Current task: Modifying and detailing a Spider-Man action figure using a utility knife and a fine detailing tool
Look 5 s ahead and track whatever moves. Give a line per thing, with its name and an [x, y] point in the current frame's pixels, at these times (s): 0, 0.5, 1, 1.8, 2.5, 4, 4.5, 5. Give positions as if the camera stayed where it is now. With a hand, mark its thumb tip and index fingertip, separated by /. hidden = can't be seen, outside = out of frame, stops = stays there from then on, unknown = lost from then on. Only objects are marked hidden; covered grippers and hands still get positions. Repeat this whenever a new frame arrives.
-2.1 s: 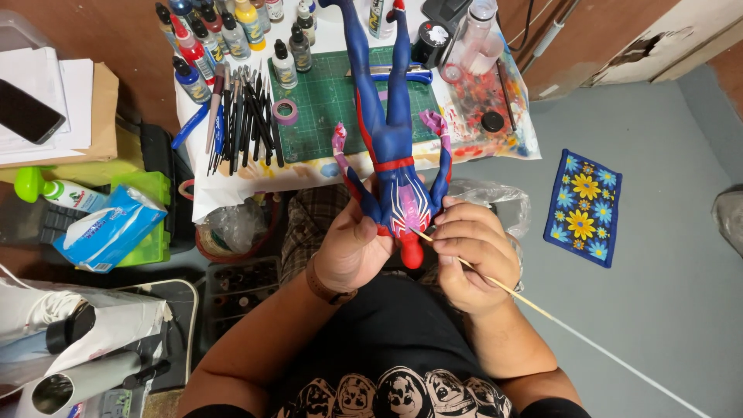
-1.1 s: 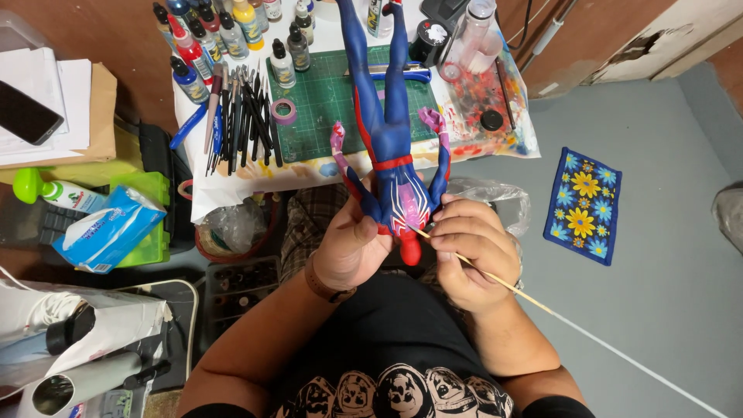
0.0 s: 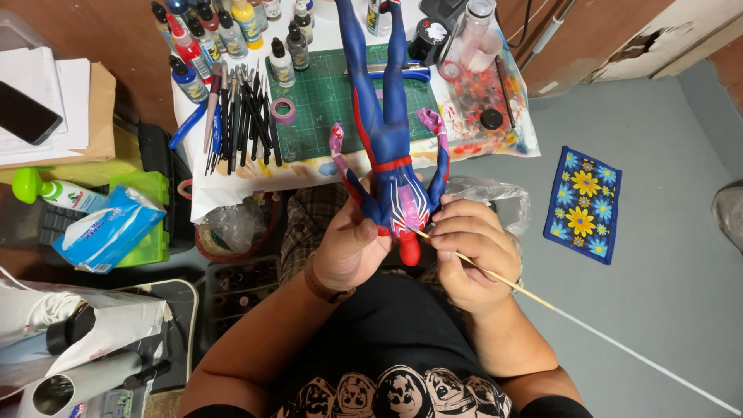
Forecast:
red and blue Spider-Man figure: [390, 146] [391, 147] [393, 149] [396, 149] [394, 151] [412, 164] stops
long thin wooden stick: [531, 295] [532, 294] [537, 294] [535, 298] [540, 299] [542, 283] stops
left hand: [375, 221]/[389, 166] [376, 223]/[390, 165] [377, 223]/[391, 164] [379, 223]/[394, 167] [378, 224]/[396, 169] [381, 221]/[407, 187] stops
right hand: [440, 244]/[435, 244] [441, 244]/[436, 243] [442, 242]/[436, 244] [442, 243]/[436, 244] [451, 249]/[444, 248] stops

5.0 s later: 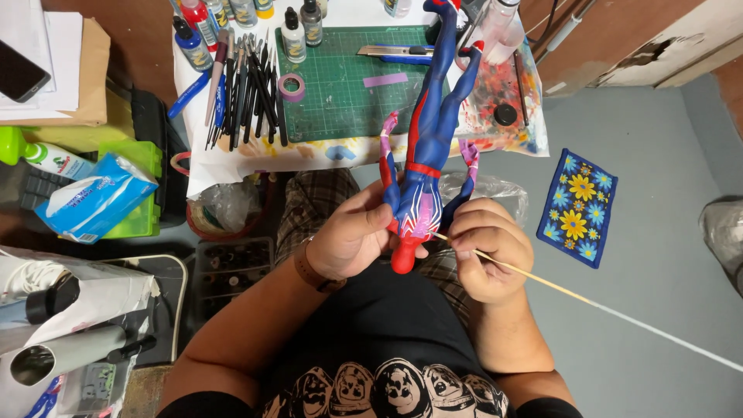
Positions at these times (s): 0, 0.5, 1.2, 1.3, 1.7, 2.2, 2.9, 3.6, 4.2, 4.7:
red and blue Spider-Man figure: [427, 154] [429, 157] [430, 158] [430, 158] [431, 157] [432, 159] [432, 161] [432, 162] [321, 142] [287, 134]
long thin wooden stick: [555, 287] [561, 284] [568, 283] [568, 279] [574, 279] [575, 281] [570, 284] [569, 283] [483, 154] [377, 73]
left hand: [391, 211]/[417, 178] [391, 214]/[416, 180] [391, 214]/[415, 179] [390, 215]/[416, 180] [391, 215]/[416, 181] [392, 214]/[417, 180] [391, 218]/[417, 180] [392, 221]/[416, 180] [297, 225]/[313, 160] [243, 203]/[280, 153]
right hand: [458, 243]/[456, 247] [457, 240]/[456, 248] [458, 240]/[457, 248] [460, 239]/[458, 247] [461, 241]/[461, 248] [462, 239]/[461, 247] [460, 243]/[460, 251] [457, 242]/[456, 250] [457, 173]/[465, 181] [410, 126]/[420, 128]

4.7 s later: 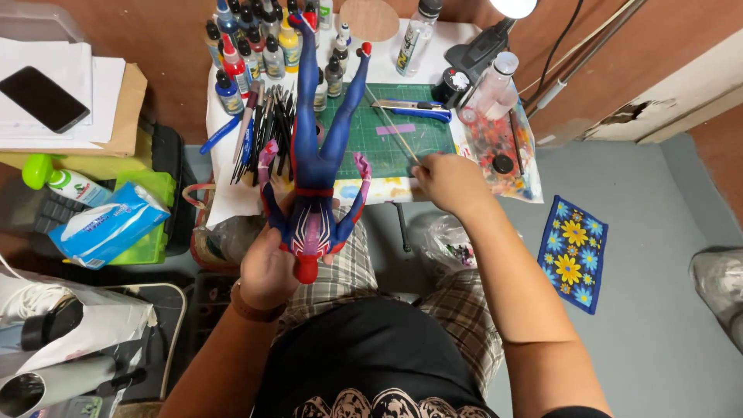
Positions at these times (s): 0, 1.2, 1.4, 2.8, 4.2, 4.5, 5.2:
red and blue Spider-Man figure: [315, 175] [392, 161] [414, 156] [442, 179] stops
long thin wooden stick: [392, 125] [370, 117] stops
blue utility knife: [413, 109] [502, 199] [524, 235] [527, 318] [486, 341] stops
left hand: [271, 235]/[307, 191] [348, 215]/[372, 177] [374, 207]/[403, 173] [419, 238]/[432, 204] [409, 248]/[414, 196] stops
right hand: [417, 171]/[425, 173] [504, 201]/[537, 166] [529, 246]/[545, 225] [506, 332]/[528, 310] [467, 325]/[476, 317] stops

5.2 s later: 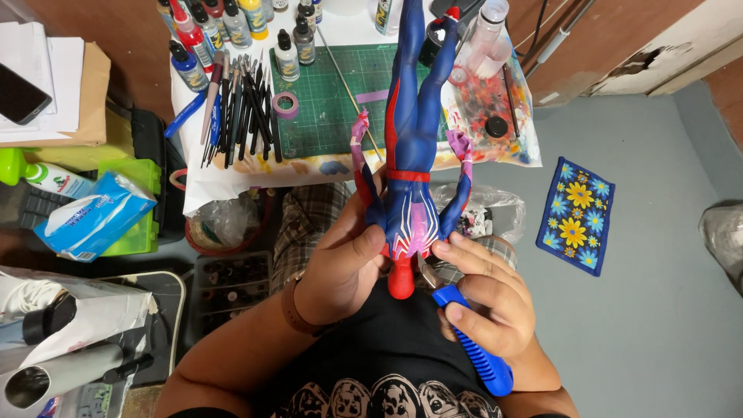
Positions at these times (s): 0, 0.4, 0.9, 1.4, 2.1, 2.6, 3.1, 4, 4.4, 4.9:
red and blue Spider-Man figure: [412, 156] [411, 156] [412, 156] [413, 157] [414, 159] [416, 159] [427, 165] [448, 194] stops
blue utility knife: [464, 327] [464, 326] [465, 326] [466, 327] [468, 329] [469, 329] [510, 327] [497, 337] stops
left hand: [380, 232]/[388, 173] [380, 231]/[389, 172] [379, 232]/[387, 173] [379, 232]/[385, 176] [377, 234]/[385, 178] [376, 229]/[391, 176] [381, 220]/[403, 181] [401, 228]/[429, 212] [401, 228]/[428, 211] [399, 228]/[428, 199]
right hand: [449, 306]/[459, 296] [450, 305]/[459, 297] [451, 305]/[461, 297] [452, 306]/[460, 298] [453, 309]/[460, 299] [453, 309]/[460, 300] [483, 320]/[492, 309] [468, 327]/[476, 307] [463, 326]/[473, 306] [461, 322]/[468, 305]

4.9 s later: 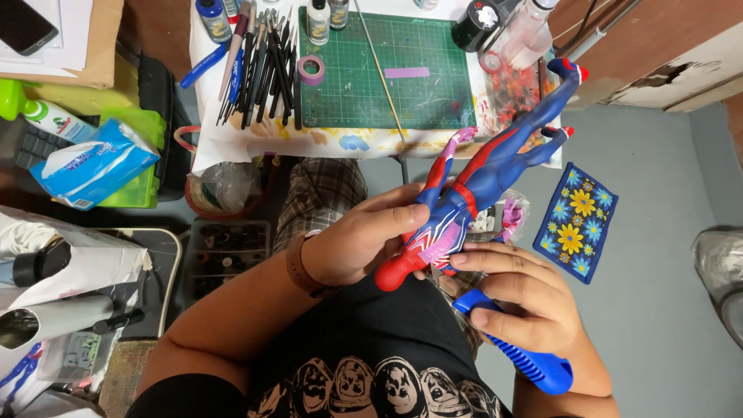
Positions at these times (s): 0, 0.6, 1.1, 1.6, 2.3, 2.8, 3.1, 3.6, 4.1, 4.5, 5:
red and blue Spider-Man figure: [481, 186] [481, 187] [482, 188] [468, 160] [430, 139] [421, 145] [418, 146] [419, 147] [421, 147] [420, 147] [404, 147]
blue utility knife: [504, 332] [504, 332] [506, 333] [538, 335] [525, 311] [512, 311] [508, 308] [505, 310] [503, 315] [502, 316] [485, 317]
left hand: [424, 213]/[454, 187] [424, 214]/[448, 202] [425, 215]/[449, 207] [417, 211]/[439, 173] [450, 227]/[453, 160] [448, 226]/[442, 158] [446, 226]/[439, 156] [444, 226]/[434, 151] [443, 228]/[437, 156] [444, 227]/[438, 155] [441, 229]/[429, 160]
right hand: [473, 315]/[482, 299] [475, 316]/[479, 301] [477, 318]/[484, 303] [513, 325]/[521, 307] [503, 295]/[516, 273] [488, 293]/[503, 274] [484, 292]/[498, 274] [481, 291]/[494, 273] [478, 295]/[489, 277] [476, 295]/[488, 279] [462, 289]/[481, 276]

